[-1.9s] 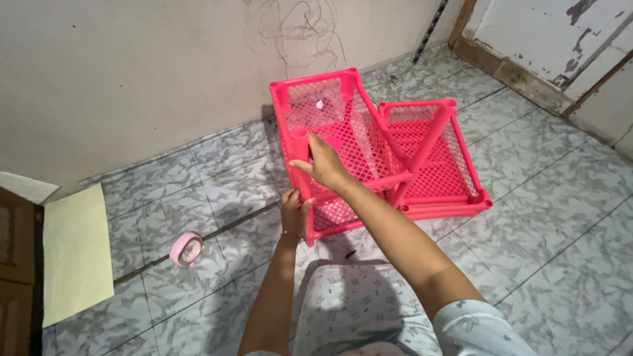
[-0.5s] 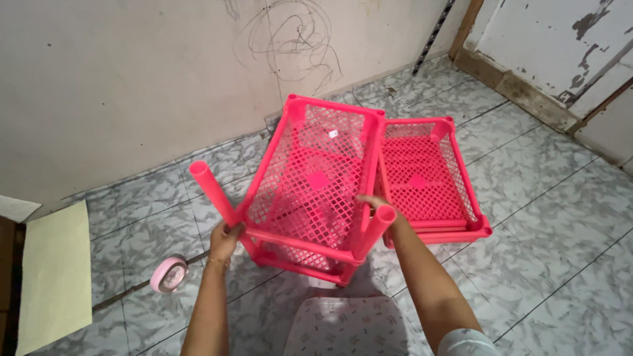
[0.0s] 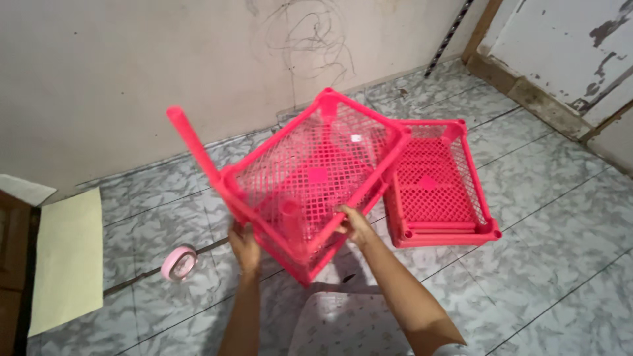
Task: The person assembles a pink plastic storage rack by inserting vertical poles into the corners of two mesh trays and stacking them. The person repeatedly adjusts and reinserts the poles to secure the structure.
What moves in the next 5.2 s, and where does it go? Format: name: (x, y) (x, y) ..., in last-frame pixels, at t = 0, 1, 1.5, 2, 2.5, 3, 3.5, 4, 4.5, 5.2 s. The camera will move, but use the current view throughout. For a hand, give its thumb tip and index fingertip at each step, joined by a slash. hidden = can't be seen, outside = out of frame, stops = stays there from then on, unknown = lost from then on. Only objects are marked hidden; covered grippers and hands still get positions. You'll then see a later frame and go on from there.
pink two-tier mesh rack: (316, 178) (324, 180) (322, 174) (328, 167) (323, 166) (317, 164) (319, 170) (323, 171) (318, 177) (318, 177)
pink plastic pole: (196, 148) (243, 84) (295, 57) (358, 65) (372, 70) (384, 68) (378, 61) (364, 57) (357, 61) (357, 61)
pink plastic pole: (440, 225) (440, 225) (440, 225) (440, 225) (440, 225) (436, 227) (455, 211) (453, 174) (414, 181) (409, 182)
left hand: (248, 223)/(237, 217) (279, 204)/(274, 205) (276, 173)/(254, 167) (374, 224)/(370, 203) (360, 233)/(357, 222) (363, 249)/(361, 231) (380, 236)/(375, 221) (395, 218)/(386, 199) (396, 220)/(387, 204) (395, 221)/(387, 207)
right hand: (337, 207)/(335, 207) (408, 178)/(420, 174) (377, 217)/(374, 216) (319, 245)/(318, 241) (434, 223)/(434, 217) (444, 223)/(443, 220) (457, 219)/(455, 209) (452, 184)/(450, 173) (411, 183)/(417, 177) (406, 181)/(414, 158)

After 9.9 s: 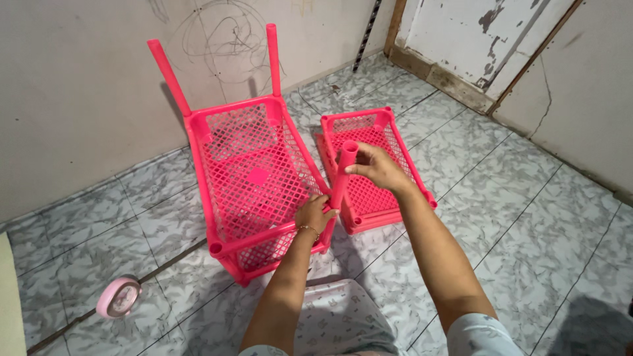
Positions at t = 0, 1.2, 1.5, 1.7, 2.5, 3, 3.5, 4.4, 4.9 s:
pink two-tier mesh rack: (258, 180) (259, 180) (260, 179) (258, 179) (260, 169) (262, 168) (262, 171) (225, 214) (247, 189)
pink plastic pole: (380, 214) (380, 214) (380, 214) (380, 214) (384, 216) (381, 211) (385, 184) (222, 239) (242, 189)
left hand: (338, 212)/(329, 199) (337, 211)/(329, 199) (337, 211)/(329, 196) (336, 212)/(328, 197) (324, 232)/(316, 224) (325, 231)/(315, 222) (334, 218)/(323, 196) (242, 238)/(217, 221) (227, 250)/(208, 224)
right hand: (345, 170)/(340, 149) (337, 169)/(349, 153) (333, 163)/(349, 153) (333, 170)/(346, 158) (373, 223)/(365, 214) (370, 211)/(370, 203) (393, 176)/(392, 174) (258, 252)/(255, 218) (244, 197)/(250, 183)

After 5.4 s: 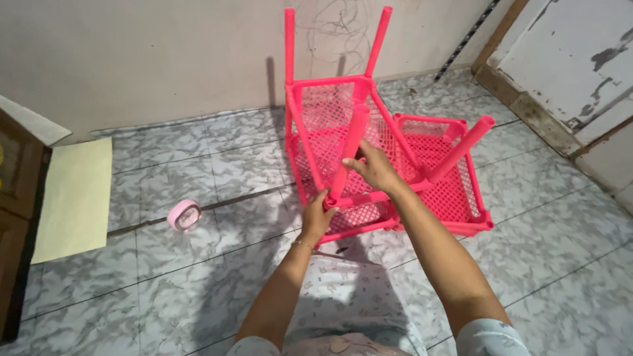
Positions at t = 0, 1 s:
pink plastic pole: (348, 155) (339, 167)

